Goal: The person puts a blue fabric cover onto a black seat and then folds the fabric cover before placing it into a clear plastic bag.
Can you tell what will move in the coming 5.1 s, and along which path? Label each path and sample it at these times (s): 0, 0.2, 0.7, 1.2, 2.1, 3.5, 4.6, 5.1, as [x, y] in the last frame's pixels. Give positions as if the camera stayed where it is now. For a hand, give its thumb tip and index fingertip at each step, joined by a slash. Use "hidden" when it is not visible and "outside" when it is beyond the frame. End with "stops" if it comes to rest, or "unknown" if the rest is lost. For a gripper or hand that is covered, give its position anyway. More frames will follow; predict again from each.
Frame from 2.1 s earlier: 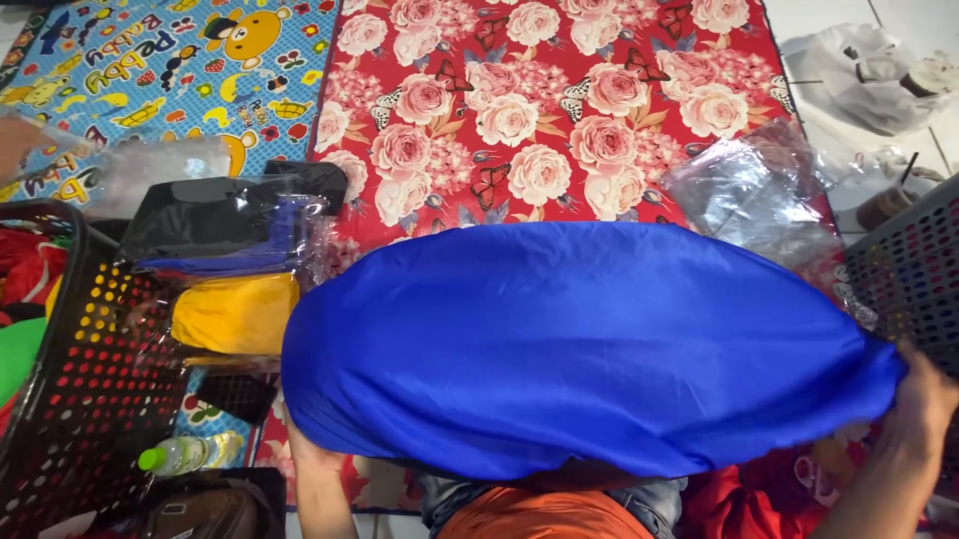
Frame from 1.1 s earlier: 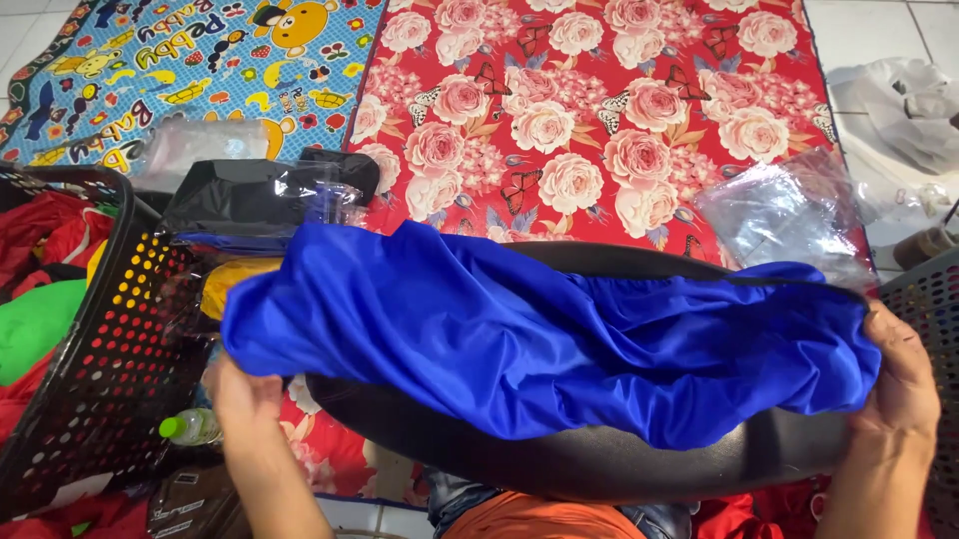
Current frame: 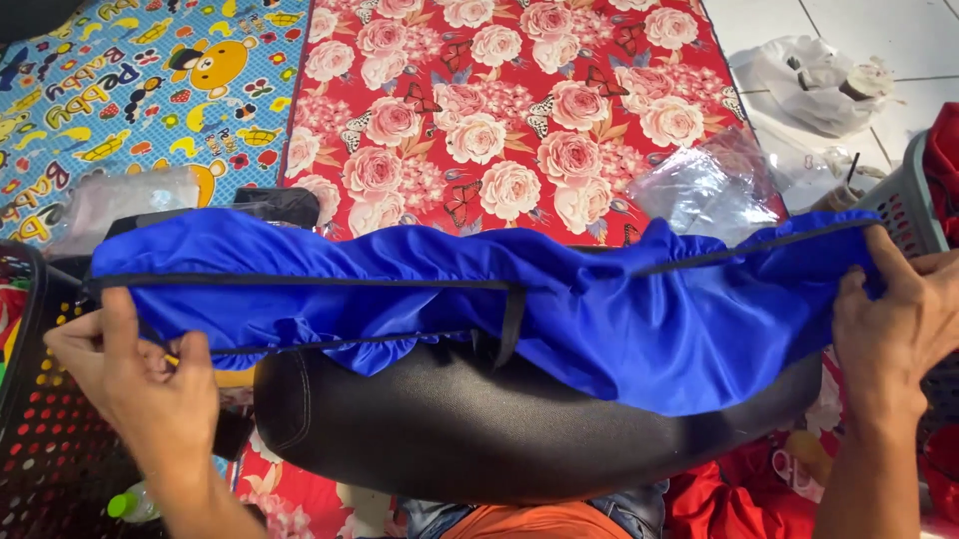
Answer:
blue fabric seat cover: [502, 299] [549, 279] [578, 273] [575, 275] [530, 235] [549, 212] [552, 172] [560, 209]
left hand: [174, 345]/[115, 272] [197, 350]/[160, 273] unknown
right hand: [864, 274]/[878, 229] [915, 275]/[936, 212] outside outside [887, 224]/[854, 172] [830, 225]/[809, 194] [839, 214]/[818, 206] [883, 218]/[850, 193]

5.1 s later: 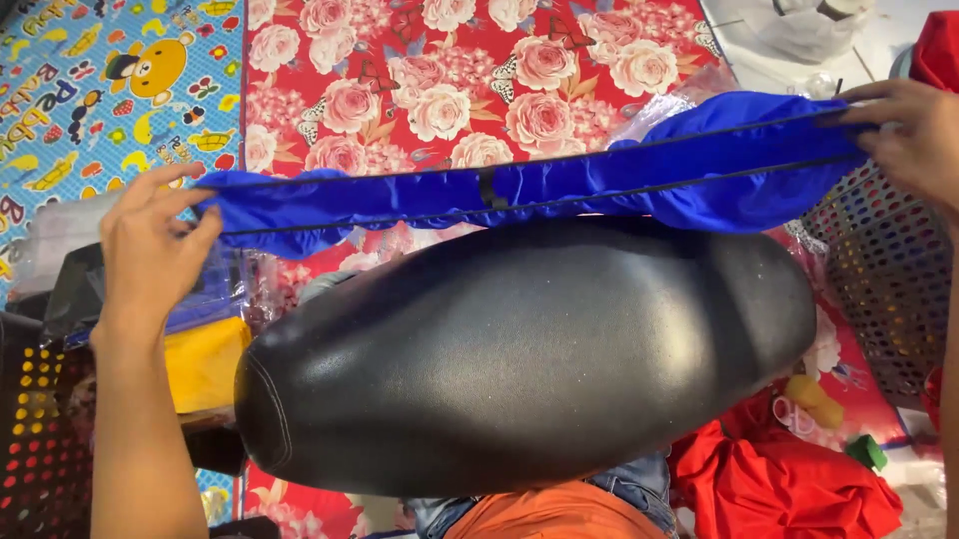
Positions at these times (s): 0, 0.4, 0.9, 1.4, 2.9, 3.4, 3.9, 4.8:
blue fabric seat cover: [517, 187] [528, 250] [532, 284] [559, 286] [542, 289] [520, 280] [485, 291] [485, 309]
left hand: [214, 217]/[214, 194] [177, 348]/[183, 339] [206, 451]/[219, 458] [226, 470]/[247, 475] [219, 434]/[198, 430] [220, 446]/[194, 441] [164, 491]/[146, 490] [126, 532]/[139, 508]

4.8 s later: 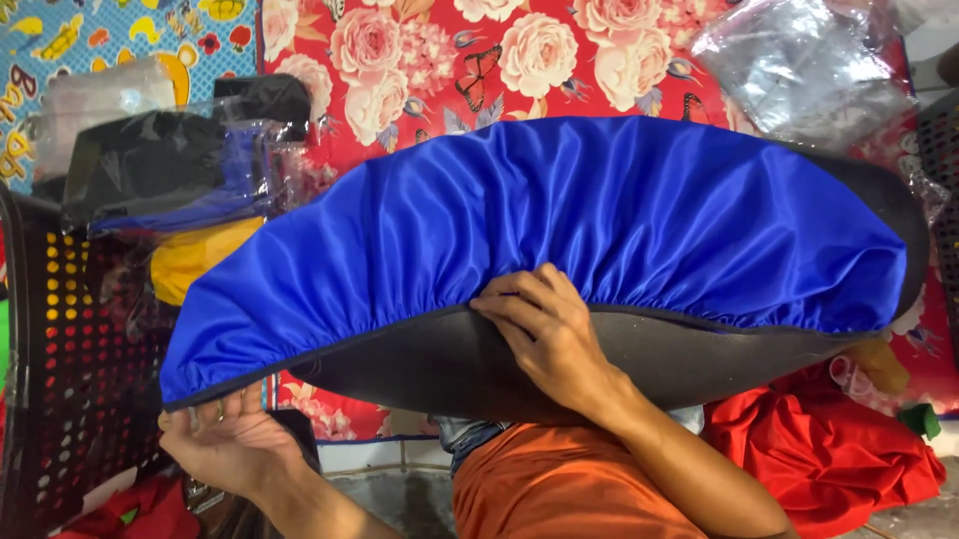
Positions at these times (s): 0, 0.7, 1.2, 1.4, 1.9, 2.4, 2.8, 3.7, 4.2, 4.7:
blue fabric seat cover: [539, 225] [548, 221] [574, 228] [561, 223] [559, 231] [553, 233] [558, 230] [546, 235] [545, 232] [539, 230]
left hand: [179, 409]/[190, 390] [192, 425]/[201, 416] [381, 389]/[379, 385] [520, 340]/[530, 322] [502, 337]/[514, 319] [497, 330]/[508, 315] stops
right hand: [493, 313]/[477, 304] [492, 316]/[474, 303] [583, 346]/[546, 326] [755, 345]/[744, 312] [868, 333]/[893, 304] [869, 340]/[871, 325] [728, 368]/[718, 350] [759, 345]/[761, 327] [779, 321]/[781, 320] [830, 335]/[833, 334]

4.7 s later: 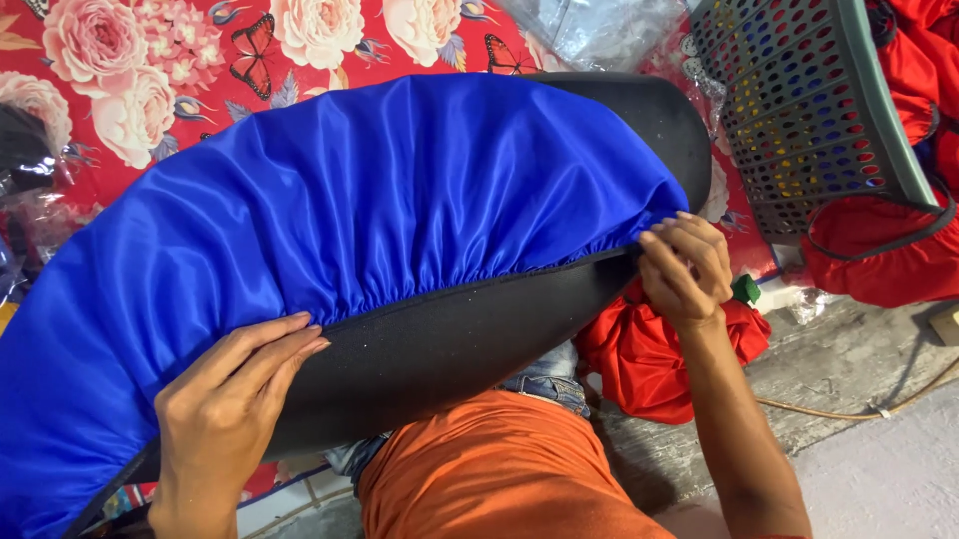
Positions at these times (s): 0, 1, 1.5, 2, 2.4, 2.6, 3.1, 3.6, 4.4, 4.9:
blue fabric seat cover: [342, 222] [337, 222] [336, 221] [360, 218] [343, 211] [381, 216] [334, 235] [305, 240] [467, 188] [474, 183]
left hand: [311, 347]/[314, 331] [307, 349]/[310, 333] [313, 349]/[313, 330] [300, 360]/[287, 344] outside outside outside outside [490, 320]/[487, 298] [356, 320]/[354, 306]
right hand: [643, 239]/[641, 239] [668, 239]/[680, 227] [686, 236]/[697, 225] [683, 236]/[699, 214] [529, 269]/[523, 260] [328, 402]/[271, 361] [315, 440]/[263, 348] [327, 441]/[291, 323] [661, 230]/[680, 208] [705, 224]/[736, 205]

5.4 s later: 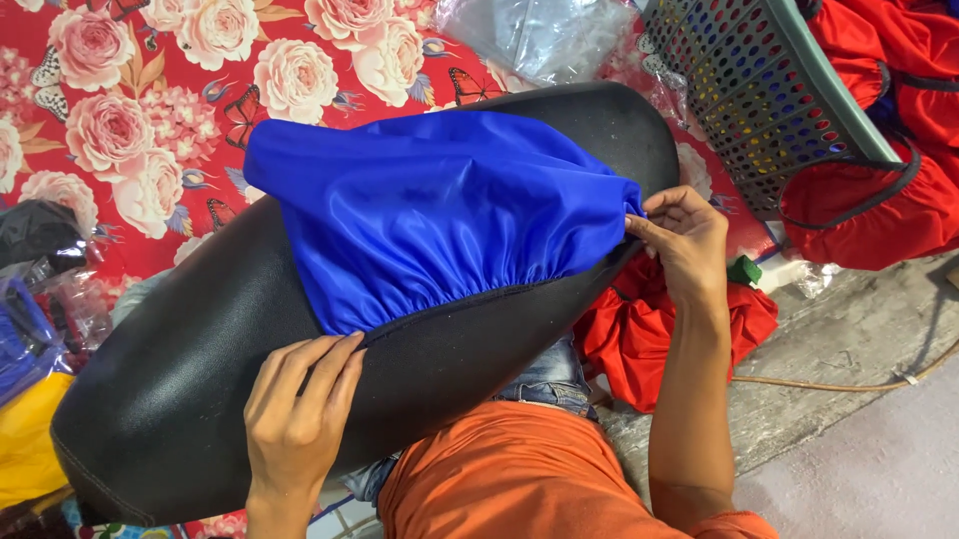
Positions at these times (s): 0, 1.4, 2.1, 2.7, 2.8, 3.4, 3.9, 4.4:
blue fabric seat cover: [442, 213] [444, 208] [434, 205] [408, 214] [403, 218] [332, 260] [337, 252] [449, 190]
left hand: [351, 356]/[354, 337] [276, 136]/[288, 141] [329, 345]/[295, 324] [272, 351]/[254, 337] [250, 358]/[232, 340] [100, 363]/[89, 334] [82, 319]/[71, 291] [184, 131]/[175, 109]
right hand: [631, 221]/[651, 209] [629, 236]/[628, 215] [627, 232]/[630, 214] [608, 253]/[612, 243] [615, 257]/[620, 249] [511, 371]/[504, 333] [506, 388]/[487, 347] [551, 391]/[555, 347]

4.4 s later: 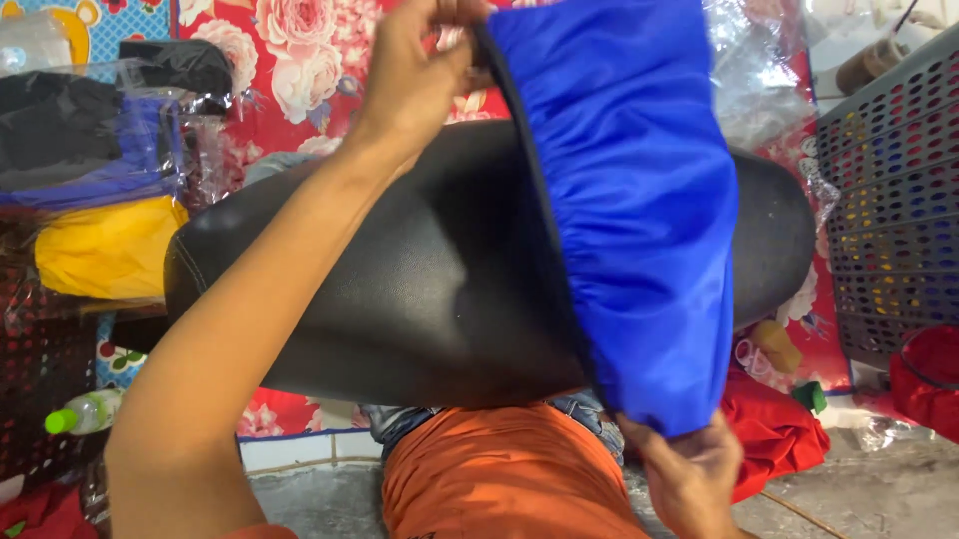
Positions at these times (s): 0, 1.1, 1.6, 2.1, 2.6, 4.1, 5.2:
blue fabric seat cover: [629, 202] [598, 227] [599, 223] [597, 226] [600, 226] [610, 255] [598, 237]
left hand: [477, 41]/[484, 18] [538, 302]/[520, 298] [533, 299]/[515, 302] [533, 285]/[516, 265] [549, 288]/[536, 300] [525, 398]/[565, 363] [547, 296]/[534, 297]
right hand: [631, 430]/[652, 392] [586, 444]/[594, 424] [563, 447]/[552, 351] [573, 418]/[562, 347] [595, 420]/[580, 371] [582, 451]/[572, 428] [638, 220]/[623, 234]

